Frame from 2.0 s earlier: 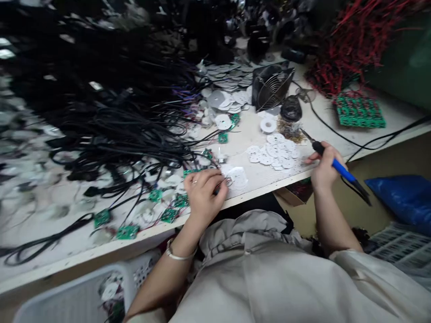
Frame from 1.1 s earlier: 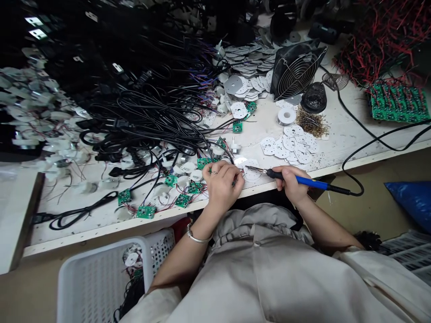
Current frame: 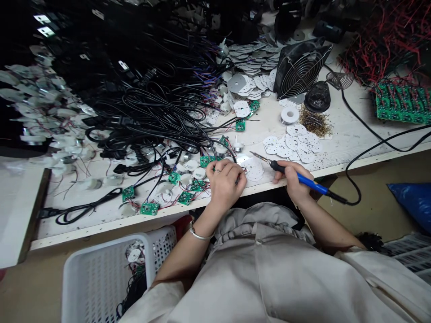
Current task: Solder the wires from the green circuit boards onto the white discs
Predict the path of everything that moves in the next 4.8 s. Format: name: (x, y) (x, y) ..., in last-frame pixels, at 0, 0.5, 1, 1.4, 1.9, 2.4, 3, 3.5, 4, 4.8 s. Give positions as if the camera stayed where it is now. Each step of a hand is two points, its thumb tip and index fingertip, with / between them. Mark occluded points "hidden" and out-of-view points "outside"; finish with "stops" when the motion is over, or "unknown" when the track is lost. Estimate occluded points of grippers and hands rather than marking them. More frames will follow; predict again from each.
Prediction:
blue soldering iron: (301, 179) (267, 185) (268, 184) (268, 185) (302, 183) (297, 182) (299, 181) (301, 183) (276, 191) (271, 192)
left hand: (242, 171)/(243, 175) (242, 168)/(242, 171) (240, 167)/(242, 167) (242, 170)/(244, 169) (241, 171)/(244, 170) (241, 171)/(245, 170) (240, 171)/(245, 170) (241, 171)/(244, 170) (243, 174)/(243, 175) (112, 168)/(111, 170)
right hand: (284, 168)/(275, 163) (255, 181)/(250, 168) (256, 180)/(250, 166) (256, 179)/(250, 167) (284, 173)/(275, 170) (279, 172)/(269, 173) (281, 170)/(271, 172) (286, 171)/(275, 171) (260, 183)/(255, 173) (259, 184)/(253, 174)

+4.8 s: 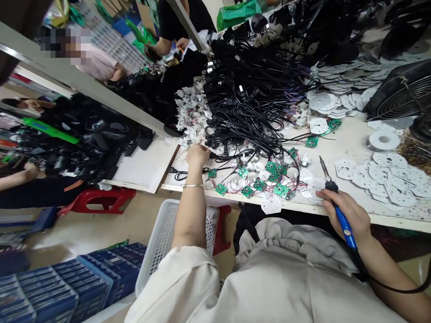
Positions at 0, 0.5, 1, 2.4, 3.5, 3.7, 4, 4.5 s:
blue soldering iron: (340, 215) (340, 216) (340, 210) (382, 219) (382, 226) (378, 226) (380, 230) (387, 230)
small white motor with wires: (201, 149) (220, 155) (287, 168) hidden hidden hidden hidden hidden
left hand: (209, 151)/(208, 152) (231, 149)/(228, 147) (304, 166)/(302, 167) (313, 185)/(312, 188) (306, 186)/(307, 190) stops
right hand: (322, 202)/(323, 190) (322, 201)/(320, 190) (325, 198)/(321, 190) (361, 203)/(358, 192) (357, 205)/(341, 205) (352, 206)/(339, 205) (353, 209)/(340, 206) (365, 209)/(347, 206)

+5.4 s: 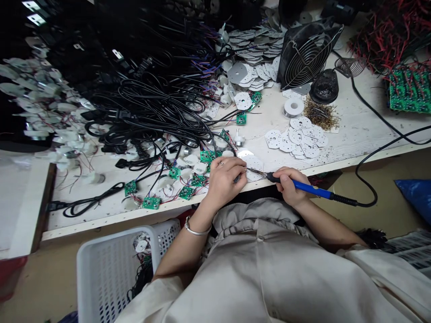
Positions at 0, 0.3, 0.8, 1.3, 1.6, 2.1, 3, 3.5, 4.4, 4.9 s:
blue soldering iron: (299, 185) (300, 185) (299, 185) (307, 183) (304, 175) (279, 149) (280, 173) (311, 170) (340, 167) (366, 153)
white LED disc: (273, 139) (273, 139) (273, 139) (273, 139) (273, 139) (273, 140) (256, 165) (255, 172) (253, 157) (254, 162)
green circuit board with wires: hidden hidden hidden hidden hidden hidden (257, 124) (256, 159) hidden hidden
left hand: (244, 171)/(246, 174) (244, 171)/(246, 174) (244, 171)/(246, 174) (244, 171)/(246, 174) (244, 171)/(246, 174) (244, 171)/(243, 168) (243, 123)/(243, 120) (249, 166)/(246, 160) (262, 167)/(261, 167) (245, 164)/(244, 165)
right hand: (282, 176)/(272, 176) (283, 176)/(273, 176) (281, 176)/(272, 176) (295, 172)/(285, 170) (290, 165)/(289, 156) (271, 146)/(269, 131) (266, 172)/(274, 159) (299, 165)/(306, 155) (334, 155)/(337, 146) (364, 132)/(352, 132)

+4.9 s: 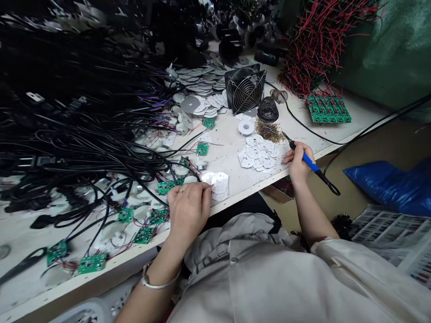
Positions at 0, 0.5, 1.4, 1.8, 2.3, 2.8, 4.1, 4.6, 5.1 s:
blue soldering iron: (306, 159) (303, 155) (239, 194) (238, 197) (265, 190) (259, 195) (237, 199) (244, 199) (260, 199)
right hand: (300, 143)/(294, 144) (295, 142)/(291, 142) (228, 193)/(225, 182) (224, 197)/(218, 188) (251, 183)/(243, 181) (243, 189)/(237, 191) (224, 197)/(217, 189) (233, 199)/(227, 190) (243, 194)/(236, 196)

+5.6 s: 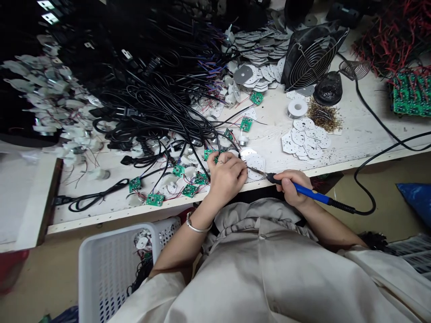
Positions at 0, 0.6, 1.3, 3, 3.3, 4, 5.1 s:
blue soldering iron: (299, 188) (302, 190) (301, 187) hidden hidden (272, 183) hidden
left hand: (245, 166)/(247, 171) (245, 166)/(247, 171) (251, 172)/(247, 171) (197, 123)/(207, 105) (247, 160)/(257, 170) (248, 174)/(251, 173) unknown
right hand: (282, 179)/(273, 179) (285, 181)/(277, 179) (284, 177)/(286, 165) unknown

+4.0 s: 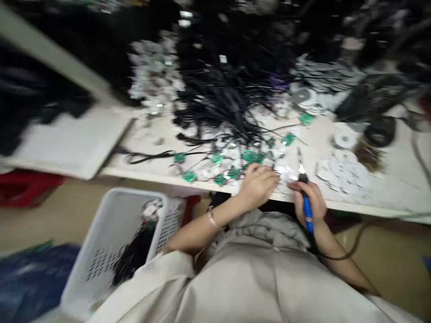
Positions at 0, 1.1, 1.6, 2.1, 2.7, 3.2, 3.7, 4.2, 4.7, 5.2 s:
blue soldering iron: (306, 199) hidden hidden hidden (350, 215) (342, 214) (348, 218) (352, 212) (346, 208) (352, 217)

